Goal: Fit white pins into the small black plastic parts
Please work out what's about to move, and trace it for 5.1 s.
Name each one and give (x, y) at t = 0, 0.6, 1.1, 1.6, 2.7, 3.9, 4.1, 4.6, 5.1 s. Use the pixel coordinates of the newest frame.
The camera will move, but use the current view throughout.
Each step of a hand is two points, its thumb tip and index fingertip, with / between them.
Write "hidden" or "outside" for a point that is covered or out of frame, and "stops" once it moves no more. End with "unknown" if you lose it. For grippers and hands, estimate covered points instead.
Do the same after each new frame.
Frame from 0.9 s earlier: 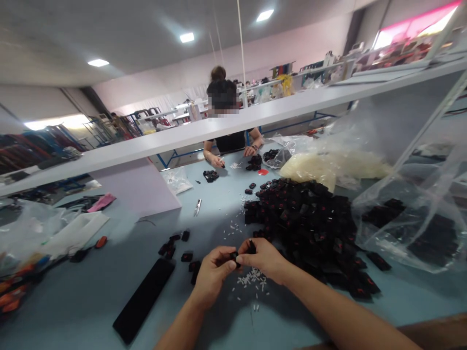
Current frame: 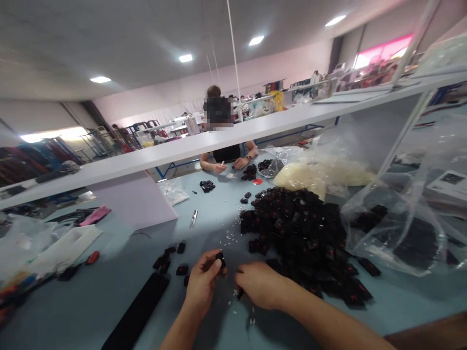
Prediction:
small black plastic part: (220, 259) (222, 259) (222, 259) (222, 259) (228, 265) (229, 268) stops
thin black hand tool: (240, 294) (239, 293) (237, 292) (234, 278) (247, 254) (245, 256) (245, 257) (246, 251) (247, 250)
left hand: (221, 260)/(219, 252) (221, 260)/(220, 253) (222, 261)/(221, 253) (222, 260)/(220, 253) (229, 270)/(225, 259) (232, 275)/(229, 262) (234, 278)/(231, 263) (229, 268)/(228, 260) (229, 268)/(228, 261)
right hand: (245, 288)/(243, 290) (245, 285)/(243, 286) (243, 285)/(240, 285) (250, 283)/(241, 281) (233, 258)/(235, 264) (231, 269)/(241, 265) (230, 269)/(240, 265) (235, 250)/(239, 261) (236, 249)/(241, 261)

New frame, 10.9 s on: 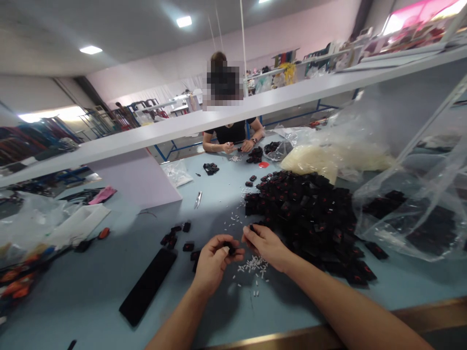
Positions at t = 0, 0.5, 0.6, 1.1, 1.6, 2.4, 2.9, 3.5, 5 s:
right hand: (243, 227)/(244, 240) (243, 227)/(245, 241) (243, 227)/(244, 241) (242, 227)/(245, 241) (243, 227)/(244, 242) (243, 227)/(245, 241) (243, 226)/(245, 240) (243, 227)/(244, 241) (251, 219)/(244, 238)

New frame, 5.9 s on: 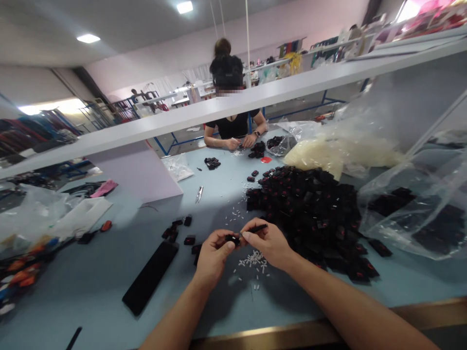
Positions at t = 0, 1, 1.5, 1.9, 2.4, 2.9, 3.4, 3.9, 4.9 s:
small black plastic part: (196, 249) (196, 249) (196, 249) (196, 249) (196, 249) (196, 249) (196, 249) (201, 245) (210, 238)
thin black hand tool: (255, 228) (257, 228) (256, 230) (256, 230) (252, 235) (253, 233) (270, 210) (270, 215) (245, 263)
left hand: (234, 243)/(233, 235) (235, 243)/(233, 237) (235, 244)/(234, 238) (236, 245)/(234, 239) (233, 242)/(230, 236) (230, 238)/(231, 234) (229, 236)/(230, 233) (199, 235)/(199, 233) (209, 241)/(212, 237)
right hand: (243, 233)/(243, 234) (243, 233)/(243, 236) (242, 234)/(241, 237) (242, 237)/(241, 239) (239, 238)/(237, 237) (239, 236)/(242, 239) (265, 204)/(264, 203) (260, 207)/(252, 212) (244, 265)/(243, 263)

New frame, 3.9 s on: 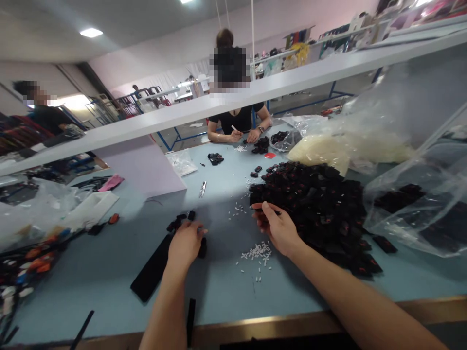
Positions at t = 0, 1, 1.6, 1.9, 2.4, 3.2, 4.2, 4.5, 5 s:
small black plastic part: (205, 238) (213, 231) (223, 229) (228, 231) (232, 232) (236, 235) (239, 237) (240, 238) (229, 229)
thin black hand tool: (273, 210) (247, 256) (249, 245) (257, 227) (261, 228) (257, 230) (256, 229) (256, 230) (248, 254)
left hand: (202, 229)/(202, 227) (211, 234)/(215, 231) (223, 225)/(225, 220) (228, 229)/(228, 223) (231, 232)/(231, 222) (239, 240)/(235, 230) (240, 241)/(237, 232) (241, 242)/(238, 232) (228, 229)/(226, 223)
right hand: (263, 202)/(255, 207) (246, 258)/(245, 256) (250, 246)/(242, 246) (247, 228)/(241, 227) (249, 227)/(246, 225) (241, 234)/(243, 236) (241, 238)/(244, 238) (243, 237)/(244, 238) (248, 267)/(247, 255)

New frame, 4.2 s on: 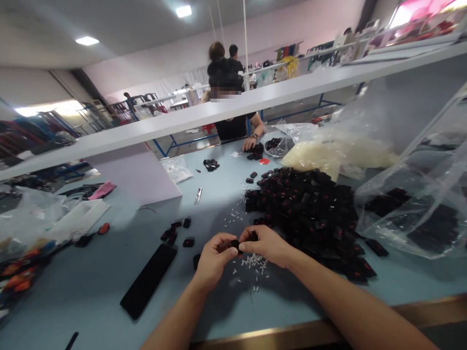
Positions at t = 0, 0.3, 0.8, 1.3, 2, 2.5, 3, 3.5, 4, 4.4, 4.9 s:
small black plastic part: (236, 245) (237, 246) (225, 236) (227, 239) (229, 239) (230, 240) (234, 241) stops
thin black hand tool: (252, 236) (253, 237) (245, 262) (246, 263) (247, 257) (253, 239) stops
left hand: (237, 249)/(234, 239) (238, 250)/(235, 240) (224, 236)/(222, 230) (227, 238)/(225, 232) (229, 239)/(227, 232) (230, 240)/(227, 233) (234, 245)/(230, 235) (237, 249)/(232, 238) (238, 252)/(235, 241) (236, 247)/(232, 238) (236, 248)/(232, 238)
right hand: (238, 246)/(241, 246) (240, 245)/(241, 245) (245, 276)/(244, 264) (250, 262)/(246, 264) (251, 258)/(246, 259) (246, 244)/(238, 245) (239, 239)/(241, 240) (238, 243)/(242, 245) (238, 249)/(245, 248) (238, 241)/(241, 245) (238, 241)/(241, 244)

